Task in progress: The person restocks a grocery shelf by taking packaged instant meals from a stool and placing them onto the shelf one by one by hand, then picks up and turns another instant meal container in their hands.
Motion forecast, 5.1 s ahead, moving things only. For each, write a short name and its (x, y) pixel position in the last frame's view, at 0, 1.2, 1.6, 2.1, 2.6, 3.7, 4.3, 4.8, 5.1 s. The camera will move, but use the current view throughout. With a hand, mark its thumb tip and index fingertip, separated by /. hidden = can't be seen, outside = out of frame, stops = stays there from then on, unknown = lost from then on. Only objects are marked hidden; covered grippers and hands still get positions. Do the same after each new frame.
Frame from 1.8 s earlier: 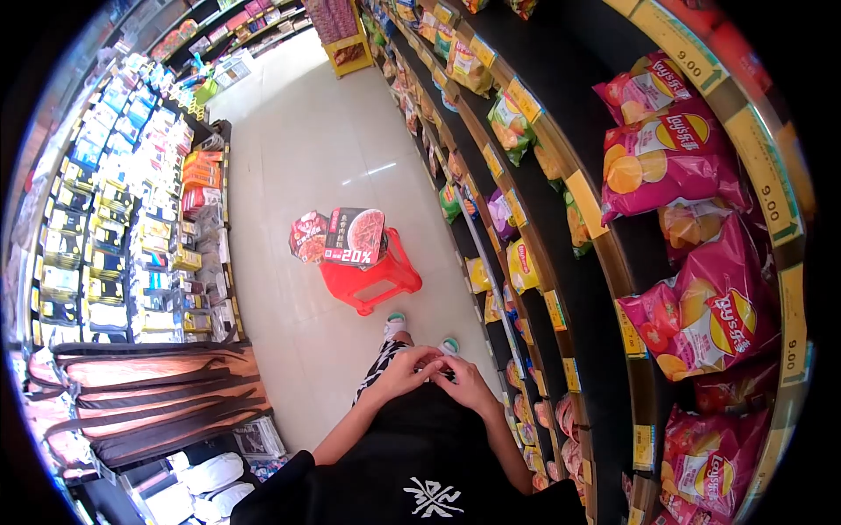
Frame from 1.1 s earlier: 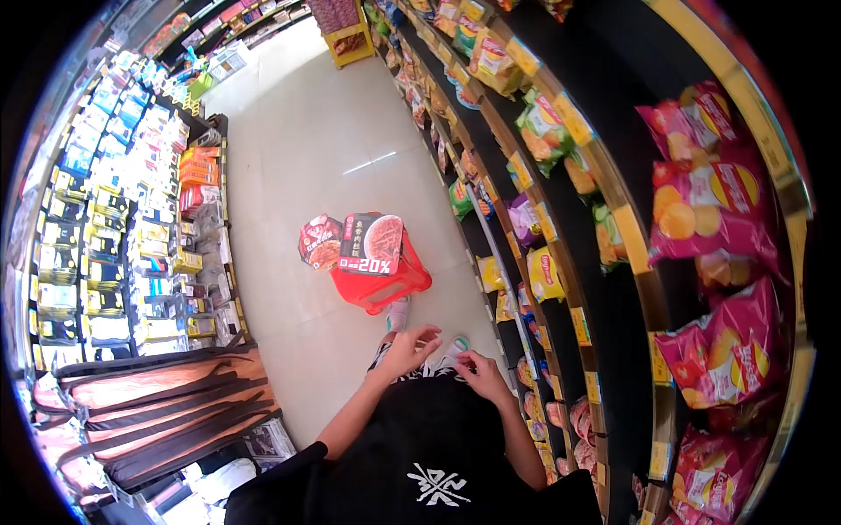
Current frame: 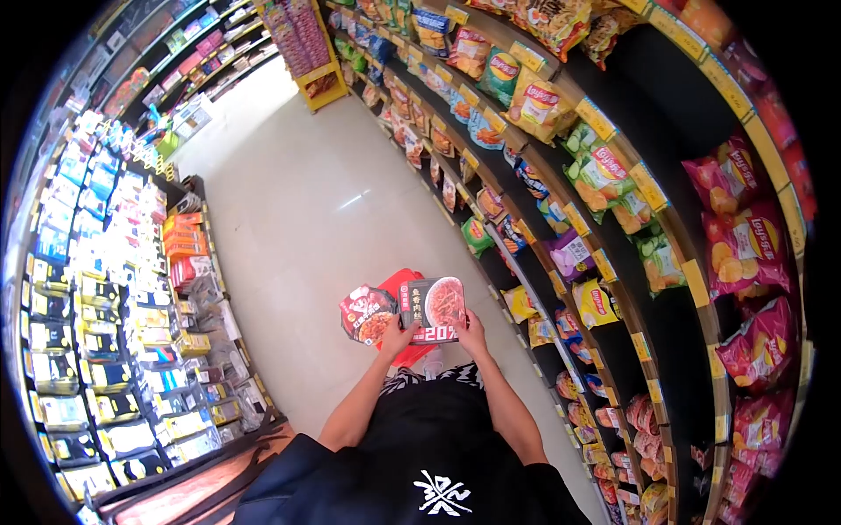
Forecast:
square black and red instant rice box: (432, 310) (527, 337) (568, 374) (600, 408) (612, 429) (629, 469) (622, 485) (608, 485) (621, 478)
left hand: (418, 323)/(406, 318) (460, 351)/(485, 312) (524, 400)/(530, 341) (571, 432)/(570, 379) (593, 446)/(589, 400) (619, 482)/(624, 447) (612, 493)/(623, 458) (597, 493)/(612, 458) (611, 490)/(623, 454)
right hand: (453, 321)/(463, 307) (509, 405)/(538, 364) (544, 433)/(561, 405) (573, 456)/(587, 433) (585, 473)/(600, 452) (600, 502)/(611, 487) (592, 514)/(603, 501) (577, 513)/(591, 499) (592, 509)/(609, 493)

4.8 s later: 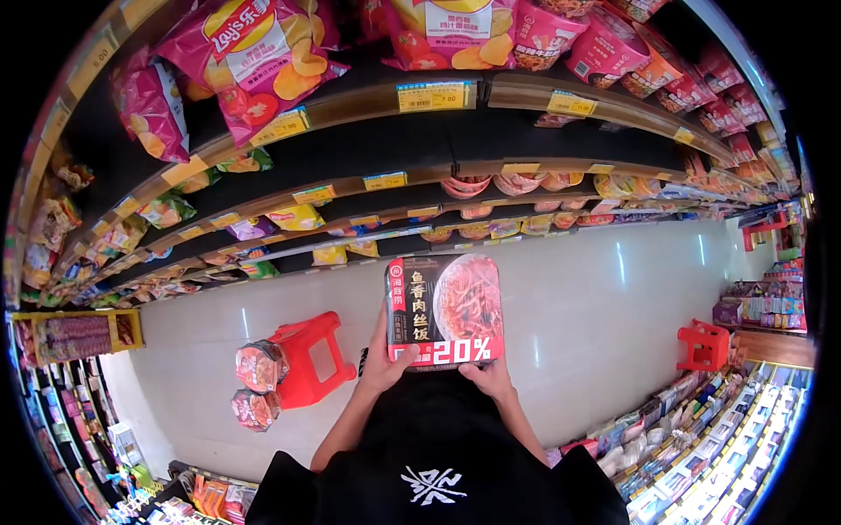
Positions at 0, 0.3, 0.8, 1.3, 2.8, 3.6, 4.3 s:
square black and red instant rice box: (444, 310) (450, 284) (499, 240) (531, 224) (580, 129) hidden hidden
left hand: (418, 346)/(392, 300) (428, 324)/(396, 281) (476, 271)/(445, 227) (513, 250)/(482, 208) (550, 110)/(535, 102) (542, 101)/(532, 91) (566, 168)/(550, 143)
right hand: (457, 367)/(472, 327) (468, 345)/(482, 298) (511, 295)/(522, 259) (542, 277)/(554, 236) (582, 138)/(594, 126) (576, 113)/(575, 108) (572, 147)/(578, 135)

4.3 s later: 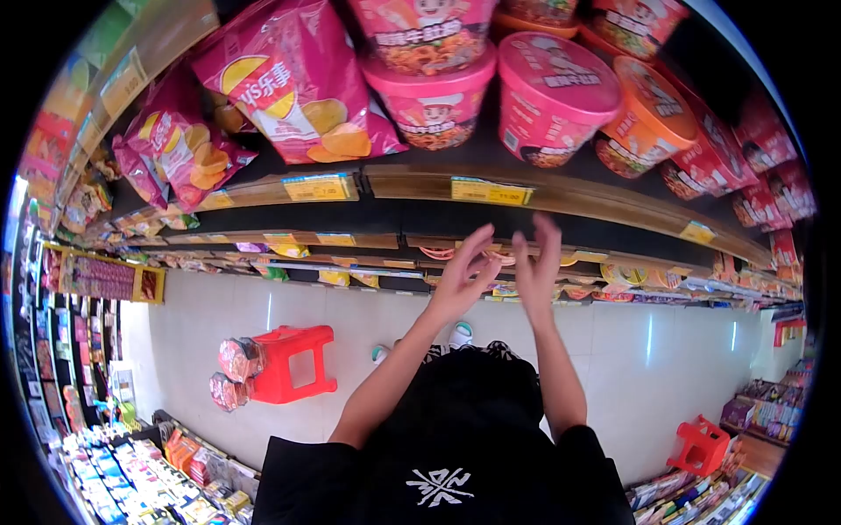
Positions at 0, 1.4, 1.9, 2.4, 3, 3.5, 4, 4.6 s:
left hand: (497, 266)/(489, 231) (384, 374)/(414, 414) (330, 371)/(378, 419) (230, 362)/(273, 346) (262, 372)/(271, 357) (266, 371)/(274, 360) (264, 375)/(271, 368) (260, 376)/(266, 367)
right hand: (519, 239)/(535, 223) (307, 446)/(300, 441) (274, 440)/(268, 437) (262, 399)/(260, 397) (269, 380)/(270, 375) (274, 382)/(274, 376) (268, 386)/(268, 382) (264, 387)/(263, 382)

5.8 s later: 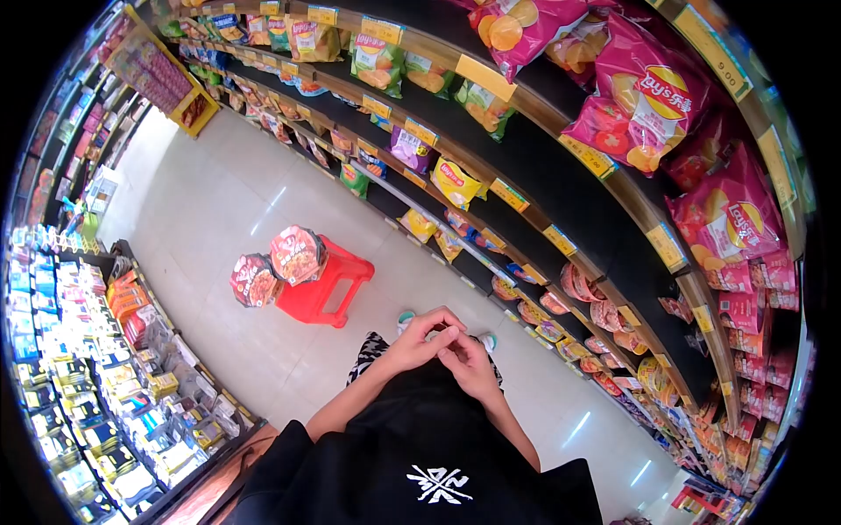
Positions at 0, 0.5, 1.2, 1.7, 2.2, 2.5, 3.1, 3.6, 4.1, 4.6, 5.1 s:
red-lidded braised beef rice bowl: (256, 281) (256, 281) (256, 281) (256, 281) (256, 281) (256, 281) (258, 282) (259, 282) (208, 268) (114, 212) (137, 199)
left hand: (456, 331)/(462, 330) (464, 321)/(469, 322) (487, 288)/(490, 286) (465, 303)/(466, 295) (351, 281)/(350, 269) (270, 280)/(255, 273) (256, 299)/(249, 304) (251, 296)/(247, 297) (201, 291)/(199, 290) (95, 288)/(93, 249) (109, 304)/(98, 249)
right hand: (439, 349)/(436, 339) (451, 343)/(449, 335) (486, 306)/(484, 290) (470, 310)/(467, 301) (374, 290)/(374, 277) (311, 279)/(314, 272) (279, 252)/(279, 246) (268, 266)/(273, 258) (211, 241)/(214, 236) (120, 198)/(131, 158) (144, 240)/(178, 186)

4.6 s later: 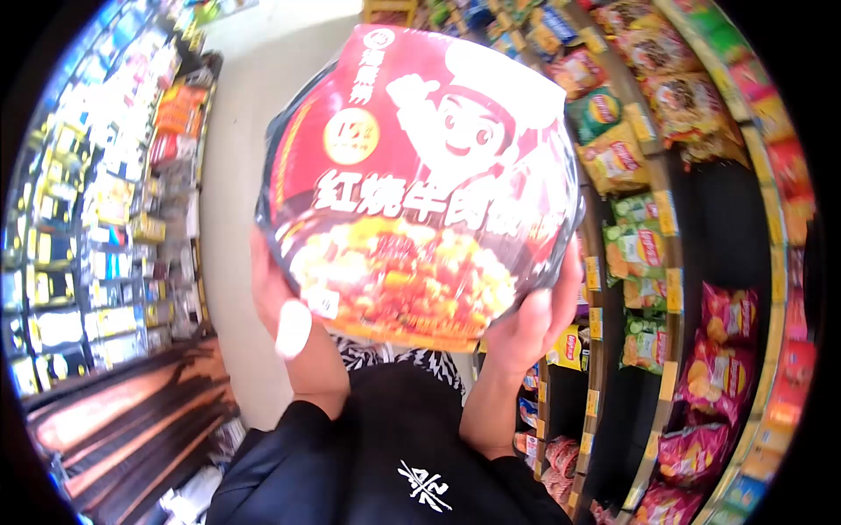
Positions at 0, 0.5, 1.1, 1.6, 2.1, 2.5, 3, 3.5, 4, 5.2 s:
red-lidded braised beef rice bowl: (418, 197) (509, 283) (573, 291) (578, 283) (572, 269) (572, 279) (592, 306) (600, 330) (599, 313) (607, 338)
left hand: (323, 351)/(305, 193) (421, 467)/(405, 310) (513, 446)/(508, 255) (548, 405)/(570, 237) (545, 380)/(534, 184) (541, 382)/(539, 245) (550, 410)/(555, 406) (564, 426)/(562, 421) (555, 374)/(545, 384) (576, 402)/(564, 402)
right hand: (532, 296)/(560, 223) (537, 424)/(547, 321) (582, 385)/(590, 287) (594, 352)/(582, 258) (617, 358)/(594, 262) (607, 367)/(584, 267) (598, 379)/(583, 280) (596, 389)/(591, 293) (587, 389)/(590, 293) unknown

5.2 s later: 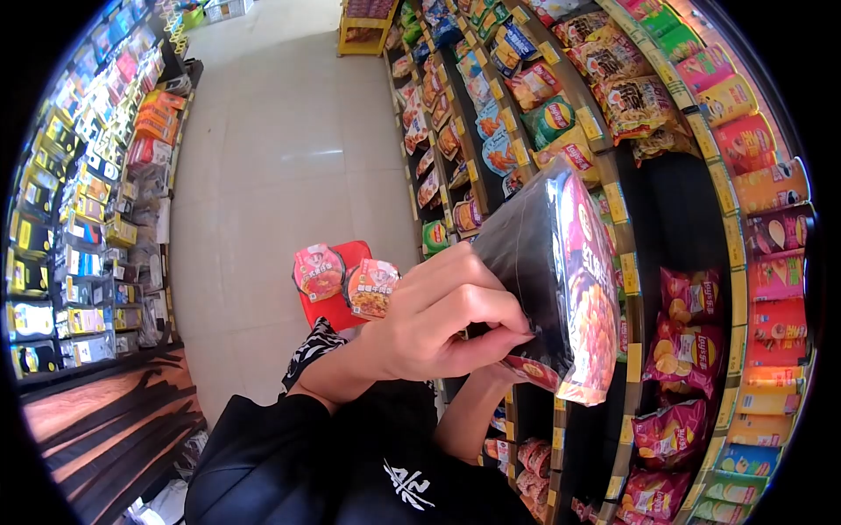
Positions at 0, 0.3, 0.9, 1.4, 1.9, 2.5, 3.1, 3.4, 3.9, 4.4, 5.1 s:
red-lidded braised beef rice bowl: (552, 281) (550, 286) (541, 279) (540, 280) (514, 250) (538, 288) (553, 324) (585, 370) (589, 471) (559, 512) (547, 524)
left hand: (526, 327)/(511, 315) (521, 327)/(505, 317) (507, 324)/(501, 306) (497, 317)/(491, 303) (444, 222)/(455, 216) (468, 245)/(496, 238) (501, 278)/(509, 259) (554, 331)/(559, 306) (587, 446)/(595, 430) (567, 495)/(569, 480) (551, 512)/(554, 504)

